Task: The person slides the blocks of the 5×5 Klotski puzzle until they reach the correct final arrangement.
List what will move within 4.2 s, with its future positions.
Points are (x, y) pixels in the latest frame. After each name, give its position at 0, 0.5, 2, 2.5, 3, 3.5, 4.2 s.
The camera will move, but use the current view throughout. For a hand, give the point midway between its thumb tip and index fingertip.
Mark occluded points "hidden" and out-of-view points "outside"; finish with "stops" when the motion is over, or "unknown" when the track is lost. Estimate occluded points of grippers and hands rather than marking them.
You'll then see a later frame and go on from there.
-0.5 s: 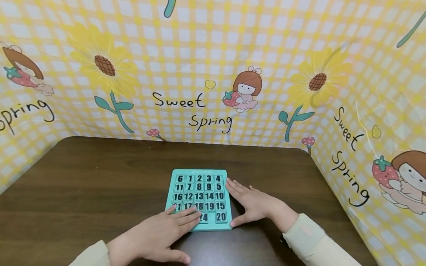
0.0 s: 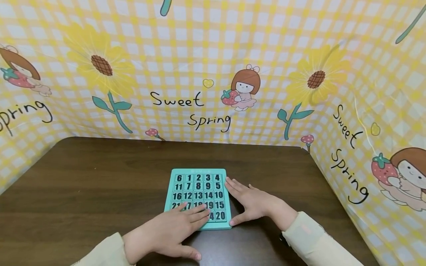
teal number 22 tile: hidden hidden (174, 218) (182, 217) (186, 217) stops
teal number 21 tile: (176, 206) (176, 206) (176, 206) (176, 206) (176, 206) (176, 207) (175, 217)
left hand: (199, 233) (180, 229) (159, 232) (168, 235) (171, 219) (168, 221) (165, 227)

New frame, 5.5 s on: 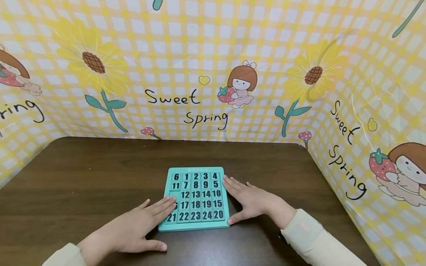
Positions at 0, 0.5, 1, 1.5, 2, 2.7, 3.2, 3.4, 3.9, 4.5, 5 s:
teal number 11 tile: (176, 186) (175, 187) (175, 186) (174, 195) stops
teal number 6 tile: (176, 177) (176, 177) (176, 177) (176, 177) (176, 177) (176, 180) (175, 182) (175, 186) hidden hidden hidden
teal number 1 tile: (186, 177) (186, 177) (186, 177) (186, 177) (186, 177) (186, 177) (186, 177) (186, 177) (186, 177) (186, 177) (176, 178)
left hand: (167, 222) (168, 209) (169, 205) (168, 213) (167, 203) unknown

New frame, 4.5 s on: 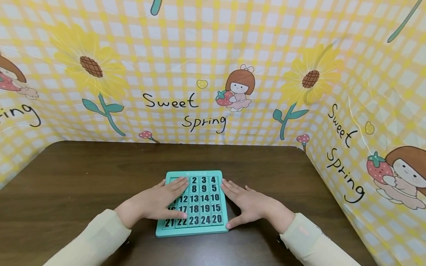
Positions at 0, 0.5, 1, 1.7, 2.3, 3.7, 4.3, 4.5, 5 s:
teal number 1 tile: (184, 181) (174, 181) stops
teal number 2 tile: (194, 180) (194, 180) (194, 180) (193, 180) (184, 181) stops
teal number 3 tile: (204, 180) (204, 180) (204, 180) (204, 180) (204, 180) (195, 179) stops
teal number 4 tile: (213, 180) (213, 180) (213, 180) (213, 180) (213, 180) (213, 180) (213, 179) (211, 179) (204, 179)
left hand: (182, 197) (172, 197) (181, 198) (192, 196) (180, 195) (194, 194) (208, 195) unknown

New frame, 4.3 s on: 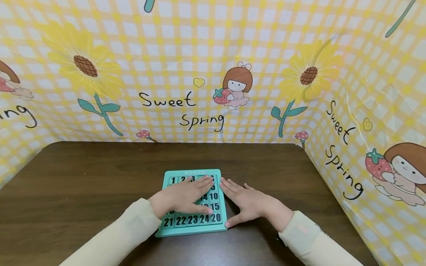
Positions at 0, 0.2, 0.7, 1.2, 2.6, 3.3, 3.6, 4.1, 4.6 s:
teal number 4 tile: (212, 178) (209, 178) (202, 179) stops
teal number 10 tile: (214, 197) (214, 197) (214, 197) (214, 197) (214, 197) (213, 189) stops

